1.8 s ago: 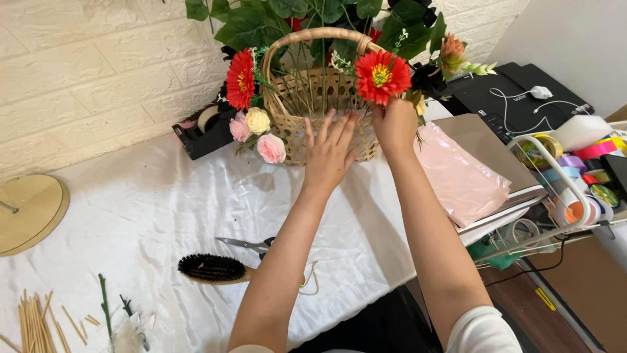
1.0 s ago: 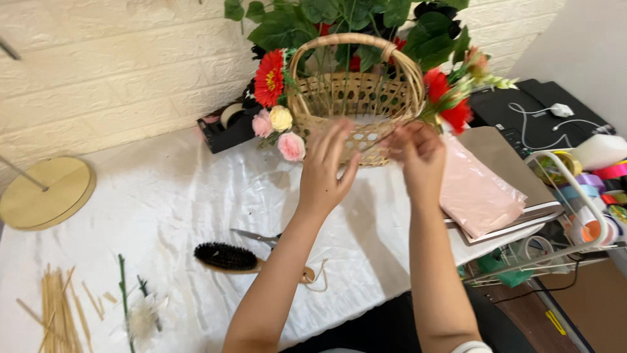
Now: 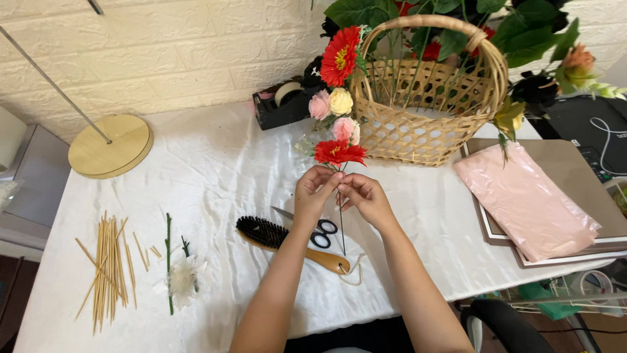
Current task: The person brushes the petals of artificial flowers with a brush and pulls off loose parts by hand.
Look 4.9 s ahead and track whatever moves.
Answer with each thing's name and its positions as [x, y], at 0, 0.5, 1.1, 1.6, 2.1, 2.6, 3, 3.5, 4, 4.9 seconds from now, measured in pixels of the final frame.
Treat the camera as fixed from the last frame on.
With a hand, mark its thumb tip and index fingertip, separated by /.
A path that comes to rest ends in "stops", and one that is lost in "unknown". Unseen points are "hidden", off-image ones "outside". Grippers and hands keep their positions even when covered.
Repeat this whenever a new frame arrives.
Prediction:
red artificial daisy with thin stem: [339, 153] [332, 159] [336, 165] [337, 168] [341, 169] [344, 177] [342, 179] [338, 182] [321, 166] [339, 181]
left hand: [340, 174]/[336, 171] [331, 178]/[331, 173] [342, 184]/[341, 182] [339, 184]/[341, 184] [347, 189]/[343, 185] [352, 196]/[347, 191] [349, 200]/[347, 197] [337, 205]/[339, 198] [322, 187]/[322, 180] [336, 201]/[336, 191]
right hand: [338, 186]/[334, 184] [333, 193]/[332, 187] [343, 183]/[339, 175] [344, 185]/[346, 183] [353, 183]/[355, 181] [348, 189]/[354, 172] [351, 193]/[355, 170] [354, 187]/[356, 168] [330, 198]/[329, 194] [348, 198]/[342, 200]

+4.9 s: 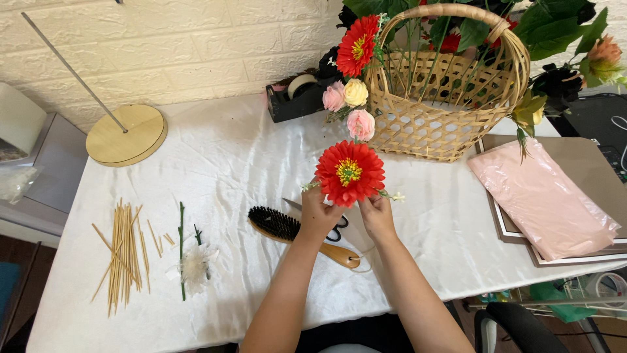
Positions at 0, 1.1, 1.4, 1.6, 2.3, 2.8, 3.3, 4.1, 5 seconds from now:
red artificial daisy with thin stem: [349, 174] [347, 170] [322, 165] [315, 161] [266, 152] [257, 157] [257, 161] [267, 160] [268, 158]
wooden brush with black bristles: [289, 230] [289, 230] [289, 230] [302, 235] [369, 203] [337, 187] [327, 176] [340, 173] [356, 181]
left hand: [346, 192]/[346, 183] [343, 184]/[349, 188] [313, 179]/[317, 172] [307, 174]/[307, 163] [292, 161]/[287, 152] [283, 163]/[277, 158] [284, 162]/[277, 159] [293, 162]/[287, 158] [294, 161]/[291, 158]
right hand: [358, 191]/[351, 193] [339, 185]/[337, 181] [339, 225]/[343, 227] [310, 249]/[308, 231] [390, 228]/[387, 191] [341, 213]/[351, 177] [335, 207]/[343, 174] [344, 195]/[353, 163] [355, 199]/[367, 171]

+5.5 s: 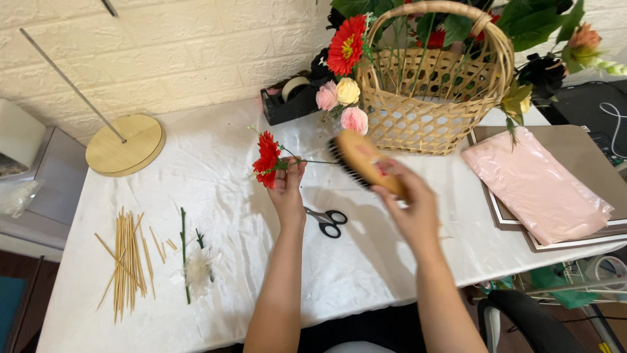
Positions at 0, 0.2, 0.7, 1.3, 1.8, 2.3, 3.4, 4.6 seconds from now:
red artificial daisy with thin stem: [267, 160] [261, 159] [256, 159] [261, 157] [315, 145] [318, 146] [316, 140] [333, 144]
wooden brush with black bristles: [372, 169] [354, 176] [416, 175] [397, 195] [358, 175] [386, 161] [370, 161] [364, 176]
left hand: [293, 162]/[289, 158] [287, 161]/[286, 159] [283, 158]/[285, 155] [284, 161]/[282, 164] [318, 174]/[313, 162] [324, 168]/[325, 167] [323, 168]/[324, 170] [320, 173]/[322, 176]
right hand: [369, 185]/[380, 167] [354, 193]/[363, 165] [412, 192]/[429, 167] [396, 208]/[403, 181] [363, 186]/[367, 160] [390, 176]/[404, 150] [375, 172]/[383, 149] [369, 192]/[376, 165]

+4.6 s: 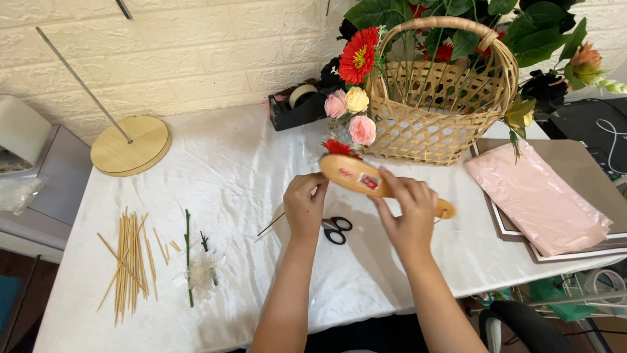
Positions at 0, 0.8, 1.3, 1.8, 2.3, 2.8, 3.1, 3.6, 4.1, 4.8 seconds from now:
red artificial daisy with thin stem: [339, 149] [340, 149] [351, 156] [340, 171] [328, 165] [329, 175] [324, 175] [320, 174] [328, 177] [328, 177]
wooden brush with black bristles: [369, 181] [386, 180] [383, 183] [436, 161] [365, 196] [411, 173] [380, 168] [388, 209] [390, 178] [393, 187]
left hand: [325, 178]/[327, 181] [327, 177]/[329, 179] [333, 179]/[333, 184] [323, 177]/[323, 175] [321, 176]/[322, 178] [318, 175]/[322, 176] [313, 178]/[317, 175] [309, 175]/[311, 169] [317, 179]/[318, 172] [316, 177]/[319, 173]
right hand: [374, 197]/[382, 171] [385, 195]/[398, 169] [384, 197]/[392, 168] [434, 181]/[456, 155] [368, 211]/[371, 180] [411, 187]/[424, 156] [380, 186]/[392, 158] [392, 226]/[391, 195] [390, 193]/[402, 166] [395, 201]/[403, 175]

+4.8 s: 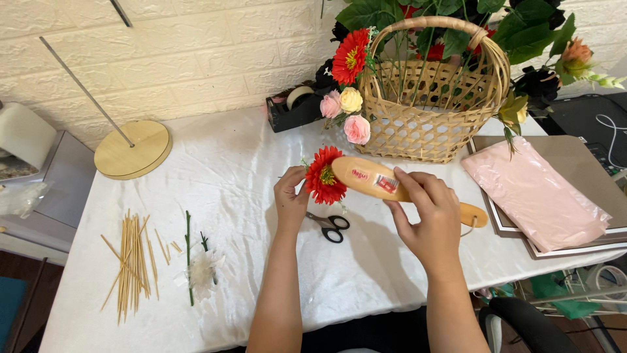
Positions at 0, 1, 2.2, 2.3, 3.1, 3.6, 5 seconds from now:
red artificial daisy with thin stem: [325, 176] [320, 174] [346, 192] [343, 189] [346, 190] [343, 184] [345, 192]
wooden brush with black bristles: [386, 183] [392, 183] [351, 208] stops
left hand: [313, 176]/[316, 172] [310, 181]/[309, 174] [319, 183]/[328, 168] [320, 189]/[329, 166] [336, 186]/[325, 189] [346, 185]/[345, 178] [346, 200]/[345, 181]
right hand: [390, 197]/[397, 172] [391, 210]/[400, 178] [359, 188]/[365, 188] [355, 186]/[362, 185] [352, 184]/[360, 170] [349, 186]/[362, 171] [356, 199]/[350, 199]

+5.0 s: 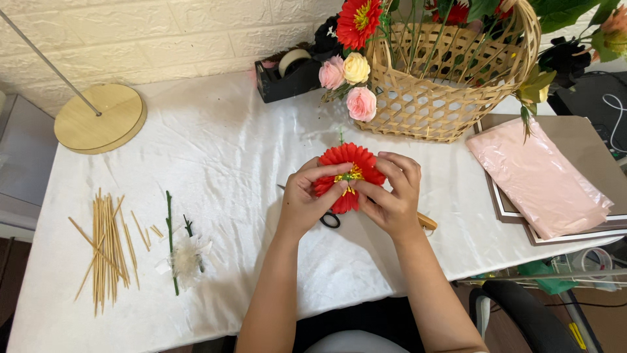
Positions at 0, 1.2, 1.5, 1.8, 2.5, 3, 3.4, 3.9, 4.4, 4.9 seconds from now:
red artificial daisy with thin stem: [348, 176] [347, 177] [347, 174] [348, 170] [338, 157] [335, 155] [335, 158] [336, 154] [332, 151] [332, 150]
left hand: [349, 186]/[349, 164] [346, 191]/[348, 164] [344, 187]/[349, 162] [343, 186]/[351, 161] [333, 169]/[338, 147] [333, 167]/[337, 146] [331, 167]/[336, 146] [333, 165]/[333, 141] stops
right hand: [359, 183]/[352, 183] [377, 198]/[361, 195] [352, 179]/[356, 178] [351, 176]/[356, 178] [338, 160]/[342, 165] [336, 161]/[338, 162] [346, 171]/[350, 173] [341, 157]/[344, 159] [336, 155]/[338, 158] [335, 155]/[338, 157]

